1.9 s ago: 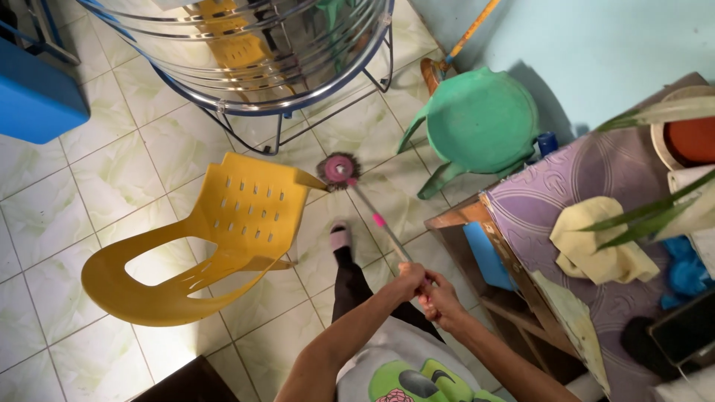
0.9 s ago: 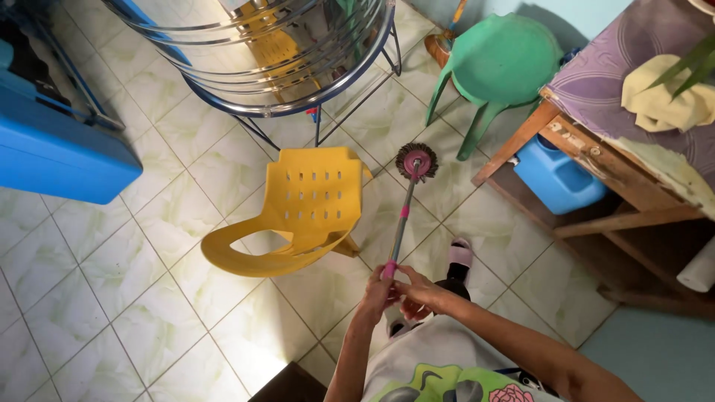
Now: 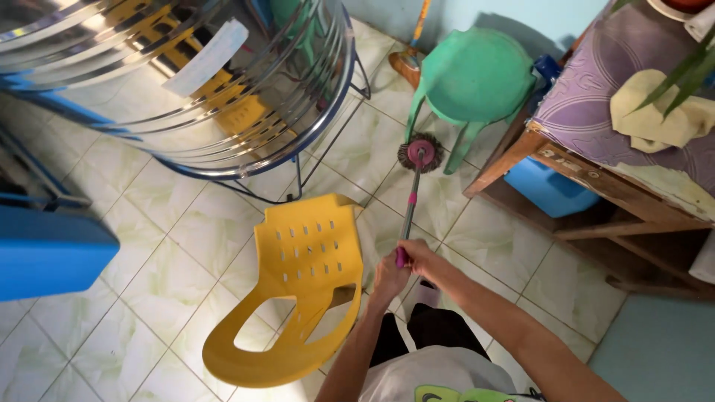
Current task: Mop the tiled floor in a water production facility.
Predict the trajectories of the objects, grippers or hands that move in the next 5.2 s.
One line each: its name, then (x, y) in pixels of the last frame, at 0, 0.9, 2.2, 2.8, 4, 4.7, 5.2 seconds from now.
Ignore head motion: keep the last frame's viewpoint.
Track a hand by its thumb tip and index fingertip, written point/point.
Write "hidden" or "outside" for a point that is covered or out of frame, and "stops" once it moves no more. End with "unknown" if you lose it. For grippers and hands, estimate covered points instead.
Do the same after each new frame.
pink spin mop: (412, 198) (395, 258) (523, 294) (573, 316) (587, 355) outside outside
left hand: (408, 264)/(402, 255) (351, 321)/(353, 313) (469, 385)/(475, 343) (522, 365)/(508, 343) outside outside outside
right hand: (396, 244)/(397, 247) (362, 291)/(362, 294) (483, 334)/(479, 338) (522, 330)/(519, 332) (542, 378)/(551, 374) outside outside

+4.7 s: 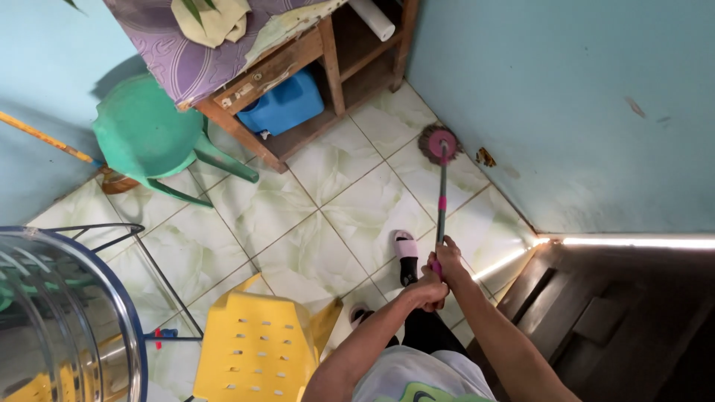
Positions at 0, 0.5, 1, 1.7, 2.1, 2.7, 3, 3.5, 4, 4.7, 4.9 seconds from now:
pink spin mop: (442, 202) (461, 290) (370, 261) (369, 283) (384, 335) (393, 334) (392, 394) (359, 362) (381, 343) (445, 395) (442, 377)
yellow plastic chair: (263, 348) (263, 348) (263, 348) (263, 348) (263, 348) (263, 348) (263, 348) (289, 390) (284, 386) (338, 290) (358, 258)
left hand: (441, 293)/(418, 269) (430, 352)/(425, 349) (334, 336)/(330, 310) (394, 364)/(383, 350) outside outside outside outside outside (368, 250)/(378, 265) (375, 199)/(385, 212)
right hand: (438, 243)/(443, 234) (436, 305)/(434, 306) (341, 297)/(347, 298) (378, 318)/(378, 322) (390, 367)/(391, 367) (405, 372)/(406, 356) outside outside outside/(413, 400) outside outside

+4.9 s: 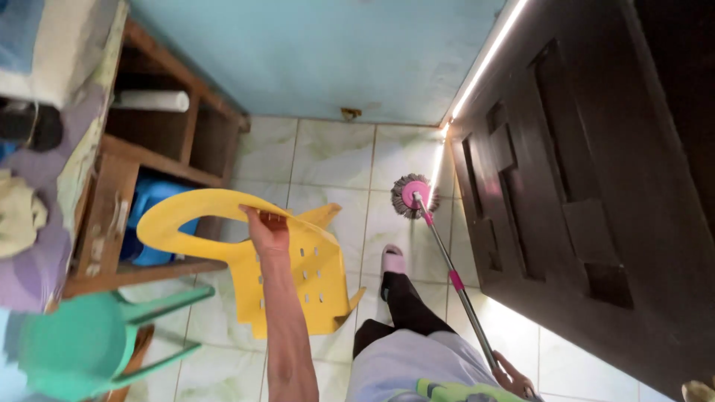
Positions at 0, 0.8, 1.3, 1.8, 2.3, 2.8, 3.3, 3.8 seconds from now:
pink spin mop: (456, 279) (416, 273) (398, 230) (425, 217) (388, 305) (297, 279) (306, 266) (381, 354)
yellow plastic chair: (268, 257) (257, 167) (294, 124) stops
left hand: (242, 204)/(261, 206) (241, 79)/(254, 79) (324, 144)/(328, 150) (424, 296)/(442, 279) (431, 363)/(431, 363) (342, 314)/(340, 297) (348, 305)/(347, 282) (452, 385)/(437, 387)
right hand: (519, 368)/(497, 352) (432, 361)/(437, 350) (400, 300)/(405, 289) (429, 295)/(432, 282) outside/(444, 365) (337, 332)/(331, 320) (352, 313)/(350, 303) (463, 398)/(449, 385)

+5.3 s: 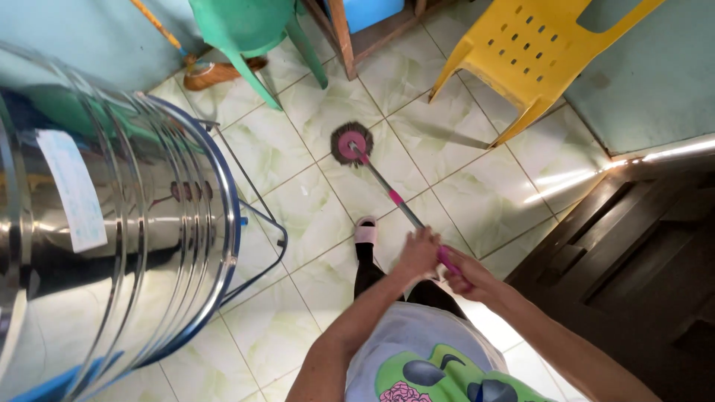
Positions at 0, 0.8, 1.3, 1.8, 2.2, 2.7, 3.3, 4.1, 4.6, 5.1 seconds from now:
pink spin mop: (395, 198) (342, 178) (287, 119) (240, 35) (244, 30) (292, 132) (253, 158) (282, 179) (320, 184) (346, 191)
left hand: (437, 267)/(435, 236) (386, 217)/(370, 198) (326, 155)/(333, 160) (271, 75)/(280, 76) (281, 79)/(292, 85) (348, 150)/(361, 163) (303, 188)/(307, 184) (345, 190)/(347, 183) (384, 175)/(357, 163) (397, 181)/(391, 170)
right hand: (448, 253)/(436, 247) (386, 215)/(384, 216) (320, 149)/(318, 151) (269, 68)/(265, 67) (272, 63)/(274, 64) (342, 152)/(338, 156) (300, 175)/(300, 175) (334, 167)/(332, 170) (390, 159)/(382, 160) (406, 159)/(400, 161)

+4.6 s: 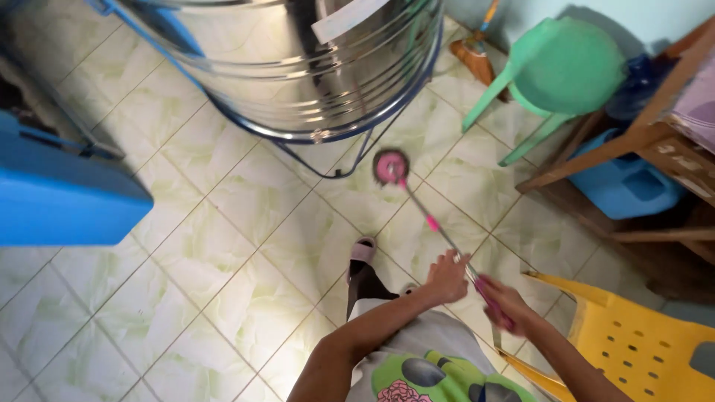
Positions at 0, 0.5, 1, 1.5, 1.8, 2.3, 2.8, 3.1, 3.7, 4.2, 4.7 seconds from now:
pink spin mop: (432, 222) (432, 249) (453, 250) (467, 283) (408, 271) (298, 251) (240, 214) (212, 181) (157, 136) (143, 128) (125, 118)
left hand: (466, 285)/(467, 253) (459, 296)/(467, 286) (506, 292)/(495, 275) (533, 310)/(514, 293) (470, 291)/(459, 275) (346, 254)/(363, 255) (273, 235)/(281, 231) (237, 199)/(246, 195) (181, 160)/(189, 159) (138, 156)/(149, 158) (127, 161)/(140, 165)
right hand: (485, 286)/(478, 276) (496, 306)/(488, 298) (529, 302)/(518, 292) (557, 320)/(543, 308) (485, 299)/(474, 287) (347, 251)/(345, 255) (289, 226)/(285, 235) (256, 198)/(250, 201) (190, 161)/(188, 163) (178, 164)/(176, 162) (132, 157)/(139, 157)

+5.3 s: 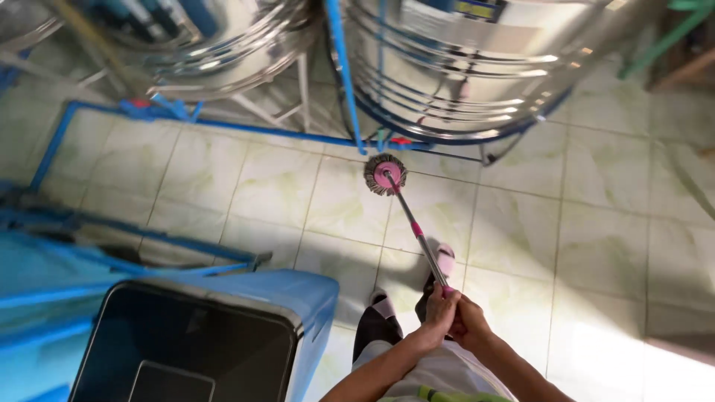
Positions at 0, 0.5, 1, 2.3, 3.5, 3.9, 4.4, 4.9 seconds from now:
pink spin mop: (417, 229) (508, 315) outside (640, 306) outside outside outside outside
left hand: (457, 292)/(448, 286) (519, 395)/(507, 385) outside (646, 379)/(614, 351) outside outside outside outside
right hand: (454, 295)/(444, 290) (504, 388)/(499, 382) outside (644, 378)/(640, 376) outside outside outside outside

